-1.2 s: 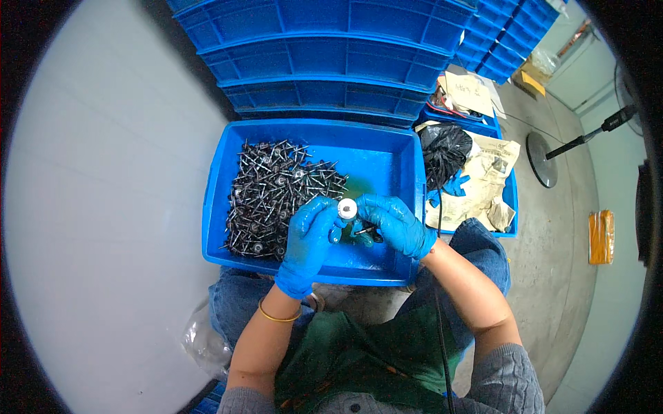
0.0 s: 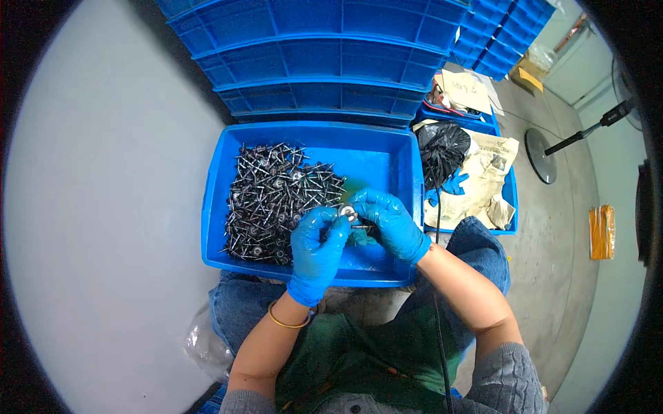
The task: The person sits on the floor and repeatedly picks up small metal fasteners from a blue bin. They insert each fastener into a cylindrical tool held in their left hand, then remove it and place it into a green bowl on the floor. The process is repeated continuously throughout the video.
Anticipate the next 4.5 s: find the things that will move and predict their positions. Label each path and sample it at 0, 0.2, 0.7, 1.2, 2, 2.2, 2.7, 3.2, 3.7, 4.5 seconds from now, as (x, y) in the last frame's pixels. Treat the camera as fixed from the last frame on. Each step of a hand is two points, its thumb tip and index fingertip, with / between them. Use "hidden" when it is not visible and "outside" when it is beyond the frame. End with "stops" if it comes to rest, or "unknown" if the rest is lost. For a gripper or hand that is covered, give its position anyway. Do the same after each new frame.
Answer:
metal disc with shaft: hidden hidden hidden hidden (340, 198) (355, 207) (355, 207) (346, 210) (342, 218) hidden
handful of metal fasteners: hidden hidden hidden (295, 221) hidden hidden hidden hidden hidden (274, 210)
handful of metal fasteners: (367, 228) (369, 226) (372, 229) hidden hidden hidden hidden hidden hidden (367, 171)
left hand: (342, 219)/(343, 220) (343, 222)/(344, 221) (340, 221)/(342, 219) (288, 199)/(291, 185) (325, 201)/(332, 185) (338, 210)/(348, 198) (350, 220)/(348, 198) (332, 206)/(344, 207) (331, 210)/(348, 218) (257, 187)/(278, 178)
right hand: (358, 208)/(349, 207) (358, 209)/(346, 206) (355, 213)/(343, 205) (347, 159)/(344, 160) (351, 209)/(339, 195) (359, 222)/(350, 205) (359, 222)/(352, 205) (348, 222)/(349, 199) (353, 215)/(344, 209) (362, 148)/(353, 157)

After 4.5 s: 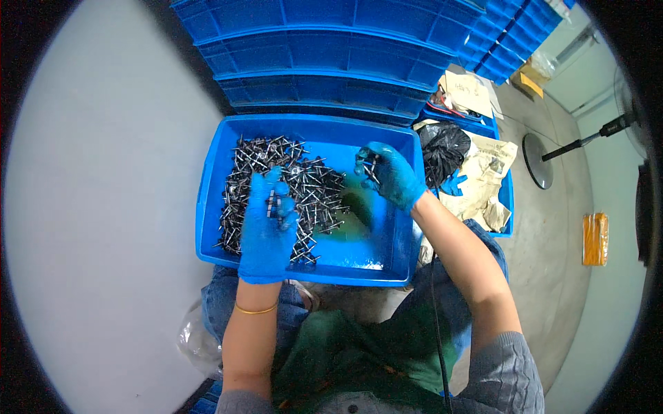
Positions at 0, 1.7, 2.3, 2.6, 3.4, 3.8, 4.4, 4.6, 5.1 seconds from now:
metal disc with shaft: hidden hidden hidden hidden (348, 201) (344, 208) (346, 215) (344, 211) (350, 217)
handful of metal fasteners: (276, 205) (328, 219) (256, 209) (261, 207) (311, 225) (334, 234) (336, 236) stops
handful of metal fasteners: (371, 169) (375, 224) hidden hidden (376, 211) (372, 215) hidden hidden hidden
left hand: (259, 180)/(281, 172) (355, 216)/(345, 195) (246, 185)/(253, 177) (252, 186)/(260, 178) (340, 206)/(340, 202) (339, 212)/(350, 207) (340, 213)/(347, 222) (337, 210)/(343, 221) (343, 210)/(349, 223)
right hand: (367, 145)/(357, 154) (365, 199)/(357, 209) (345, 156)/(343, 155) (339, 164)/(339, 163) (357, 214)/(355, 195) (350, 217)/(342, 201) (358, 206)/(347, 206) stops

